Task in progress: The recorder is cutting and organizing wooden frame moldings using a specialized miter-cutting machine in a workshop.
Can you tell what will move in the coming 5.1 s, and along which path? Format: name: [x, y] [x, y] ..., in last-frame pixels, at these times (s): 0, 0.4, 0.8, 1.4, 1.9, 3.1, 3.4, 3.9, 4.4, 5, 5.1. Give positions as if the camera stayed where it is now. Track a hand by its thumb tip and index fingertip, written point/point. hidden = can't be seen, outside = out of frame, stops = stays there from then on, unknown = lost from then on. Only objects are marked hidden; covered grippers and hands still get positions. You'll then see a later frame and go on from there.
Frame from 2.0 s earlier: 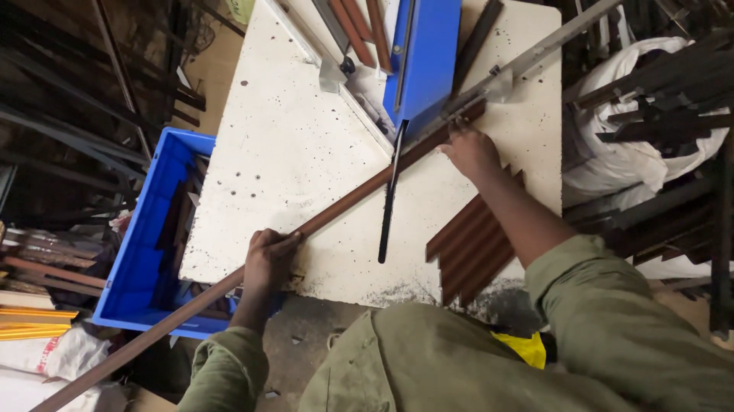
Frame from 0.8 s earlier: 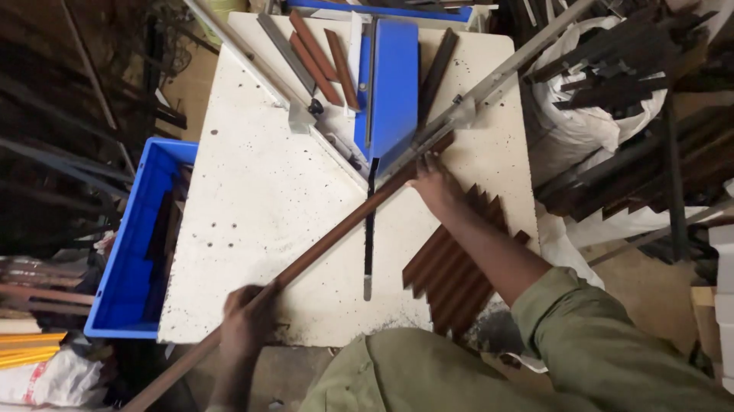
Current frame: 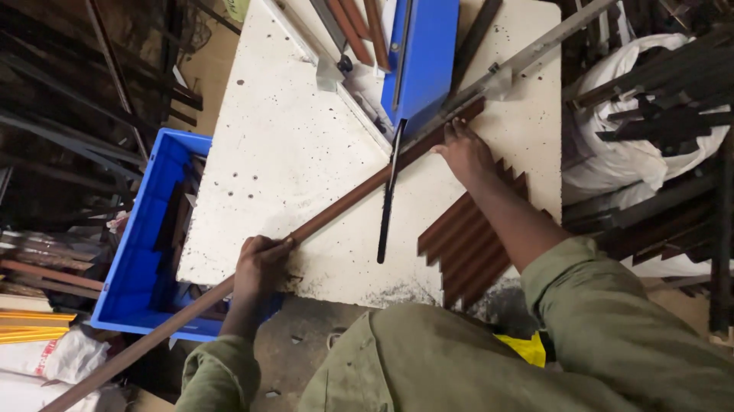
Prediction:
long brown molding strip: [270, 256] [221, 294] [260, 297] [301, 254] [271, 260] [285, 272] [309, 255] [318, 228] [273, 258] [343, 234] [354, 225]
short brown molding piece: hidden hidden hidden hidden hidden hidden hidden hidden [439, 149] [466, 195] [466, 195]
short brown molding piece: hidden [433, 164] [466, 227] stops
left hand: [289, 253]/[293, 241] [286, 258]/[288, 246] [331, 255]/[333, 245] [292, 269]/[296, 252] [296, 250]/[302, 238] [370, 226]/[378, 215] [308, 266]/[313, 251] [300, 251]/[307, 236] [301, 248]/[304, 237] [368, 225]/[375, 214] [370, 221]/[379, 210]
right hand: [434, 150]/[453, 122] [436, 157]/[444, 148] [431, 217]/[439, 214] [438, 161]/[455, 134] [442, 149]/[458, 121] [422, 198]/[417, 178] [435, 165]/[450, 138] [441, 150]/[458, 124] [441, 142]/[449, 133] [416, 200]/[415, 179] [417, 194]/[418, 172]

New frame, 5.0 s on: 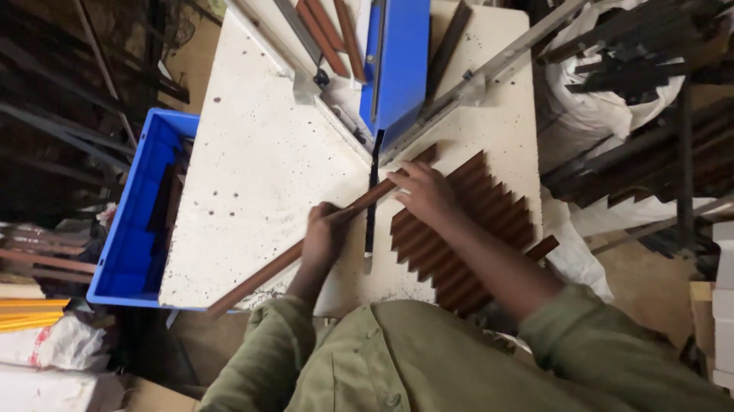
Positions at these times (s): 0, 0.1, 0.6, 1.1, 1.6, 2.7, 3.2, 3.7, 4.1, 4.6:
long brown molding strip: [323, 231] [334, 221] [357, 180] [360, 172] [324, 206] [404, 139] [415, 126] [418, 134] [417, 144] [345, 158]
left hand: [347, 220]/[353, 209] [348, 217]/[357, 205] [293, 242]/[297, 227] [296, 233]/[299, 223] [295, 240]/[300, 228] [255, 224]/[252, 214] [250, 214]/[242, 201] [251, 221]/[242, 207] [255, 227]/[247, 211] [365, 186]/[343, 163]
right hand: [393, 195]/[392, 175] [394, 189]/[394, 168] [426, 144]/[439, 128] [424, 137]/[436, 125] [440, 153]/[433, 145] [406, 154]/[424, 124] [406, 145]/[428, 114] [460, 127]/[445, 114] [458, 136]/[437, 128] [408, 189]/[399, 154]

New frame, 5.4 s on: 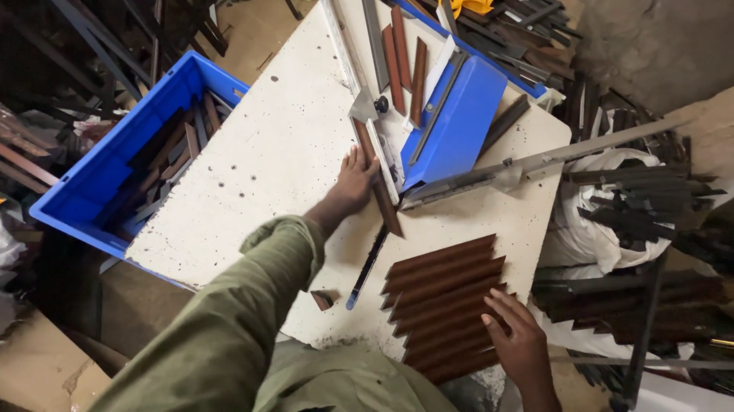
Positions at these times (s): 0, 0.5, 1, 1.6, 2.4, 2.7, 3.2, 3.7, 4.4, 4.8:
long brown molding strip: [377, 179] [381, 171] [380, 155] [268, 217] [277, 166] stops
short brown molding piece: [443, 253] [443, 253] [442, 241] [411, 254] [368, 167] [374, 162] [367, 157] [256, 243] [260, 182] [260, 182]
short brown molding piece: [442, 268] [442, 268] [442, 268] [442, 268] [442, 268] [442, 268] [419, 262] [363, 241] [368, 174] [370, 149]
left hand: [371, 179]/[377, 155] [375, 186]/[375, 137] [381, 175]/[380, 126] [276, 204]/[286, 188] [366, 181]/[369, 146] [377, 175]/[374, 135] [365, 165]/[370, 152] [282, 221]/[306, 205] [371, 192]/[367, 143] [370, 174]/[369, 127]
right hand: [485, 313]/[489, 298] [490, 306]/[493, 289] [478, 247]/[478, 228] [466, 251]/[469, 245] [475, 285]/[478, 273] [483, 292]/[485, 279] [478, 272]/[470, 249] [422, 256]/[419, 238] [472, 298]/[480, 285] [486, 285]/[493, 271]

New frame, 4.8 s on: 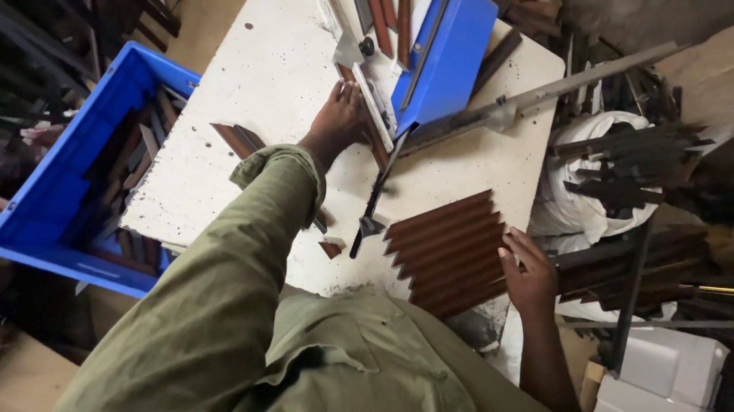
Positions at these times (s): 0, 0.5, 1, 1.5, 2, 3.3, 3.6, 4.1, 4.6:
short brown molding piece: [366, 119] [344, 149] [213, 266] [185, 316] stops
short brown molding piece: [439, 213] [432, 233] [384, 210] [368, 152] [364, 134] [237, 258] stops
short brown molding piece: [442, 227] [442, 227] [442, 227] [442, 227] [442, 227] [387, 233] [351, 197] [376, 149] [375, 132]
left hand: [367, 145]/[360, 93] [353, 158]/[356, 140] [291, 221]/[292, 196] [356, 160]/[366, 132] [365, 145]/[355, 101] [318, 240]/[326, 215] [346, 211]/[338, 179] [357, 140]/[362, 113] [374, 147]/[369, 97]
right hand: [500, 250]/[506, 234] [474, 224]/[471, 205] [429, 236]/[437, 229] [475, 265]/[477, 253] [492, 265]/[491, 254] [441, 239]/[443, 228] [403, 241]/[407, 224] [474, 265]/[475, 254] [502, 270]/[503, 258]

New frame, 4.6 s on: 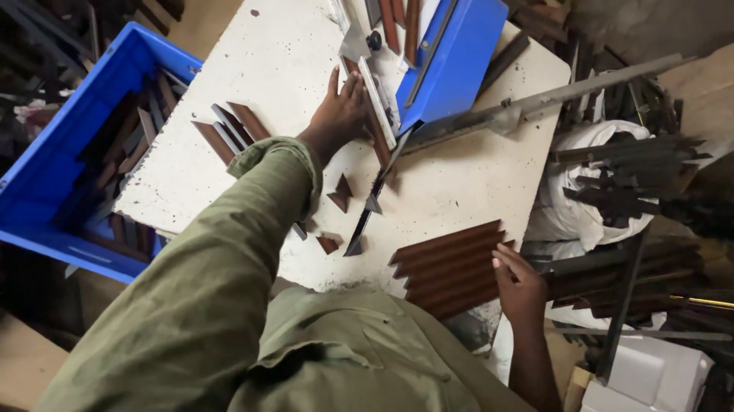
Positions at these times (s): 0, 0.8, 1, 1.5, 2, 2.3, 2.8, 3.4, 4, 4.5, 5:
short brown molding piece: [372, 120] [344, 157] [347, 165] [233, 196] [248, 157] stops
short brown molding piece: [446, 241] [435, 258] [437, 262] [456, 231] [359, 179] [344, 161] [366, 139] [364, 115] [360, 130] [349, 149] [260, 179]
short brown molding piece: [450, 255] [450, 255] [450, 255] [450, 255] [450, 255] [450, 255] [450, 255] [450, 255] [444, 261] [466, 250] [377, 174]
left hand: [370, 137]/[366, 85] [343, 150]/[359, 143] [348, 156]/[365, 149] [251, 201]/[275, 193] [376, 278]/[386, 263] [346, 187]/[339, 155] [356, 144]/[361, 117] [368, 136]/[363, 90] [346, 137]/[373, 126] [355, 153]/[365, 149] [300, 200]/[317, 180]
right hand: [495, 261]/[496, 250] [480, 256]/[471, 241] [476, 265]/[472, 247] [479, 261]/[485, 243] [406, 227]/[409, 208] [391, 220]/[390, 207] [474, 261]/[475, 252] [482, 252]/[484, 239] [493, 251]/[484, 239] [469, 270]/[477, 256] [420, 224]/[425, 209]

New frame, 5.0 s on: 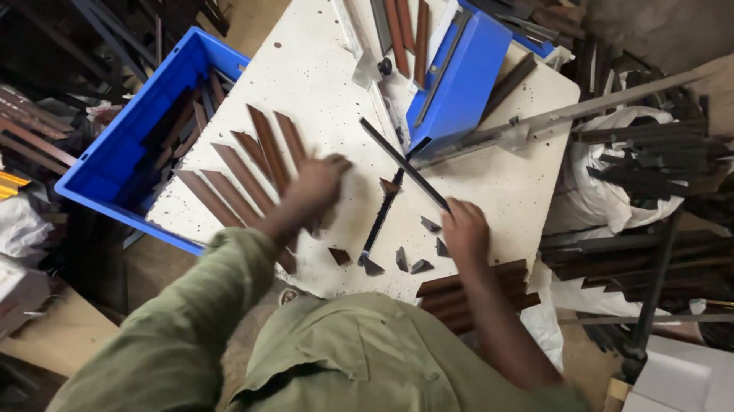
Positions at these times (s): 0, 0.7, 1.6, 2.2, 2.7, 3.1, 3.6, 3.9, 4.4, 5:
short brown molding piece: [300, 160] [301, 106] stops
short brown molding piece: [406, 167] [390, 152] [400, 113] [389, 125] [312, 100] stops
short brown molding piece: [468, 277] [468, 277] [468, 277] [472, 258] [375, 161] [395, 140] [398, 117] [396, 109] [376, 119] [311, 139]
short brown molding piece: [471, 291] [471, 291] [471, 291] [471, 291] [471, 291] [471, 291] [471, 291] [471, 291] [470, 250] [389, 146]
left hand: [334, 181]/[350, 165] [384, 170]/[390, 143] [401, 136]/[399, 95] [382, 129]/[400, 125] [373, 173]/[368, 143] [380, 134]/[387, 106] [397, 134]/[387, 82] [398, 134]/[391, 80] [374, 122]/[390, 123] [386, 163]/[385, 137]
right hand: [444, 214]/[449, 200] [430, 220]/[429, 206] [528, 255]/[531, 246] [523, 259]/[513, 245] [421, 204]/[419, 197] [483, 252]/[484, 238] [519, 248]/[522, 238] [509, 254]/[514, 241] [504, 256]/[503, 240] [418, 198]/[425, 178]

